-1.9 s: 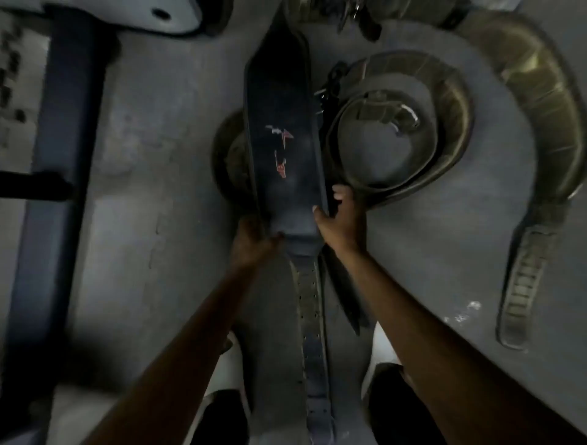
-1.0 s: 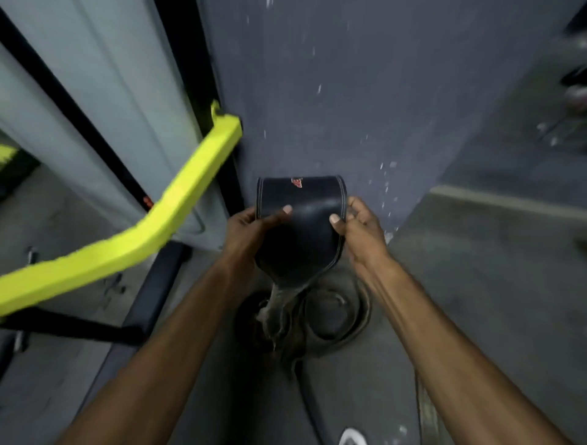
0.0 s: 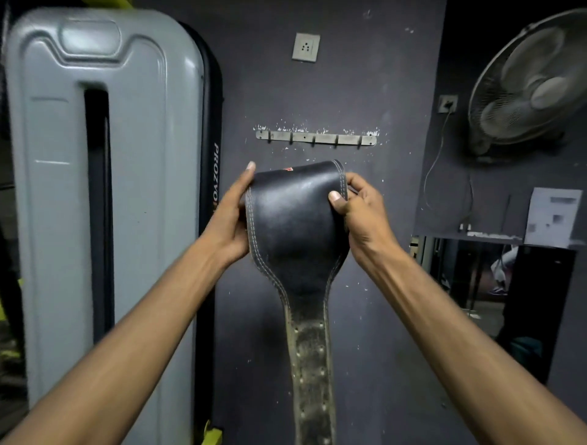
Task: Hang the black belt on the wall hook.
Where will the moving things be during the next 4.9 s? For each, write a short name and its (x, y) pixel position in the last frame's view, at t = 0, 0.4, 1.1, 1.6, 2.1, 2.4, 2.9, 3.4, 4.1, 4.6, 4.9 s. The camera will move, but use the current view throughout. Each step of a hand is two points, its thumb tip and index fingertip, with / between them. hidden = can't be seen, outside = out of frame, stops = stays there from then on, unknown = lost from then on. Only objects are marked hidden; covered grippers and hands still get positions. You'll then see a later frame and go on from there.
black leather belt with red logo: (295, 197) (307, 196) (295, 219) (319, 259) (342, 300) (360, 317) (360, 314) (329, 299) (347, 266) (359, 243) (355, 238)
left hand: (260, 168)/(284, 186) (300, 176)/(303, 182) (281, 159)/(285, 167) (316, 190)/(316, 187) (348, 168)/(344, 166) (356, 172)/(363, 177) (364, 186)/(362, 189) (340, 174)/(342, 186) (358, 178)/(357, 188) (360, 153)/(352, 157) (358, 145)/(345, 145)
right hand: (331, 203)/(325, 183) (323, 282)/(326, 240) (330, 192)/(320, 172) (358, 155)/(352, 161) (387, 162)/(380, 170) (387, 172)/(391, 175) (389, 176)/(393, 198) (357, 188)/(352, 187) (364, 171)/(365, 173) (366, 154)/(374, 149) (366, 145)/(371, 142)

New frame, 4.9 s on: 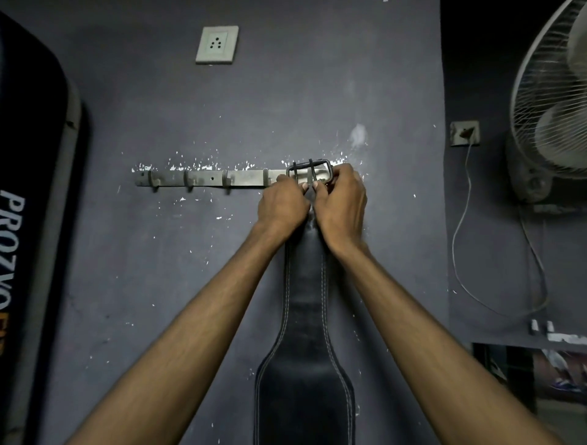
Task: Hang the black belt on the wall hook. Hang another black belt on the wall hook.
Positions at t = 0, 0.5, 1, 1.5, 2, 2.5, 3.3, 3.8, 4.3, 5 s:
black leather belt with red logo: (305, 399) (260, 435) outside stops
left hand: (306, 184)/(285, 187) (297, 193)/(282, 196) (281, 299)/(266, 274) outside unknown
right hand: (319, 182)/(328, 177) (333, 195)/(333, 190) (298, 271)/(305, 263) outside unknown

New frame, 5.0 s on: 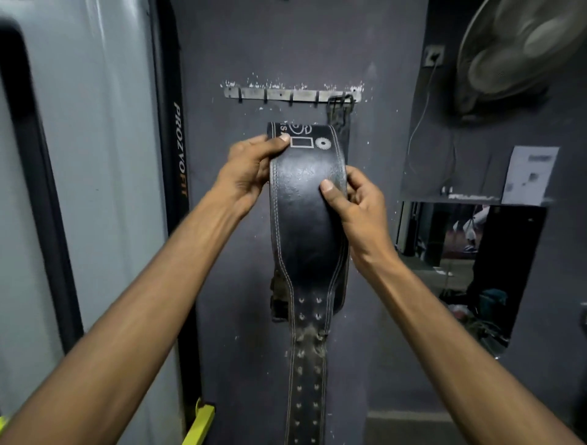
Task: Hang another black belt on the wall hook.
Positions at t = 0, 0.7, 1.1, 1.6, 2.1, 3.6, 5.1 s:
black USI leather belt: (307, 156) (298, 154) (311, 189) (313, 252) (330, 290) (285, 249) (308, 245)
left hand: (289, 144)/(291, 144) (276, 144)/(287, 141) (293, 119)/(294, 128) (311, 110)/(315, 126) (334, 151)/(337, 153) (296, 130)/(302, 134) (309, 134)/(299, 131)
right hand: (322, 185)/(324, 173) (311, 118)/(302, 127) (332, 134)/(322, 147) (337, 150)/(333, 143) (346, 142)/(349, 149) (314, 151)/(311, 147) (326, 131)/(330, 125)

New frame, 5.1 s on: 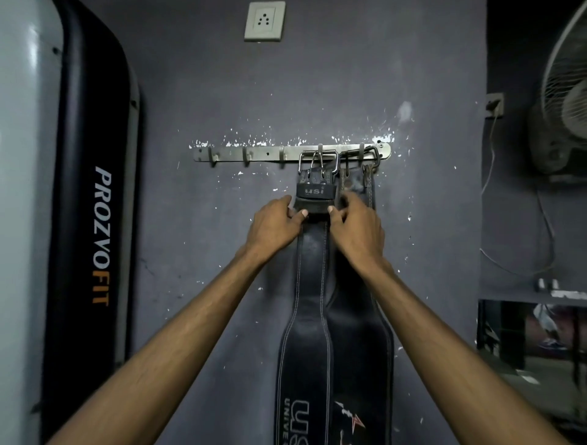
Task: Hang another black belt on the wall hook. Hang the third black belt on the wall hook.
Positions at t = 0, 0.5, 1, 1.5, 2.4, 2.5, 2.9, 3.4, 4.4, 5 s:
black USI leather belt: (305, 413) (300, 195) stops
black USI leather belt: hidden hidden outside outside outside outside outside outside (263, 334) (172, 364)
left hand: (303, 210)/(291, 205) (310, 392)/(306, 367) outside outside outside outside outside outside (137, 384)/(186, 351) unknown
right hand: (332, 205)/(339, 195) (349, 370)/(355, 356) outside outside unknown

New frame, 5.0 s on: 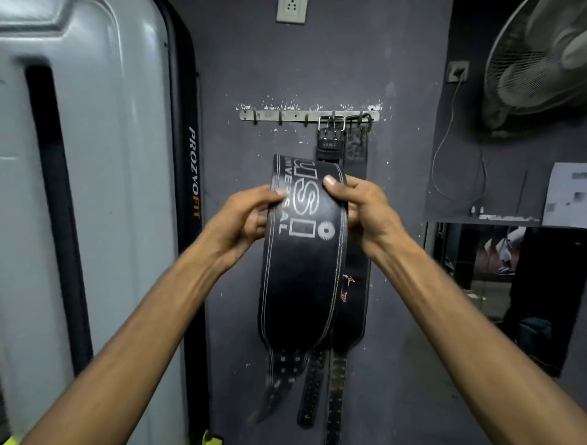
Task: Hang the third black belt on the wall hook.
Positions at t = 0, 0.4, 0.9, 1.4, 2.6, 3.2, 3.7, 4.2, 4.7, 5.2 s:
black USI leather belt: (307, 206) (293, 238) (276, 308) (273, 345) (265, 342) (317, 297) (327, 260) (309, 240) (307, 249) (306, 271)
left hand: (288, 193)/(295, 197) (276, 173)/(279, 175) (274, 165)/(280, 181) (276, 207)/(281, 192) (255, 150)/(263, 180) (301, 166)/(294, 171) (312, 160)/(302, 153) (307, 123)/(300, 114) (300, 132)/(296, 134) (292, 178)/(289, 172)
right hand: (323, 187)/(318, 189) (316, 181)/(311, 202) (301, 202)/(303, 190) (301, 173)/(304, 180) (291, 180)/(285, 189) (316, 193)/(314, 196) (323, 178)/(319, 183) (314, 141)/(320, 153) (309, 149)/(316, 164) (314, 187)/(318, 182)

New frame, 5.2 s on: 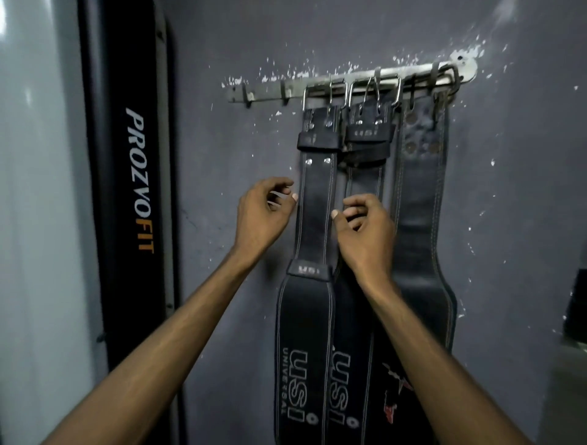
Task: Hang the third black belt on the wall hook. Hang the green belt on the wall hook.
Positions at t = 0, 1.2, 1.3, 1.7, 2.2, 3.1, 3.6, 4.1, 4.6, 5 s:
left hand: (293, 195)/(291, 183) outside outside outside outside outside unknown
right hand: (334, 211)/(343, 203) outside outside outside outside outside unknown

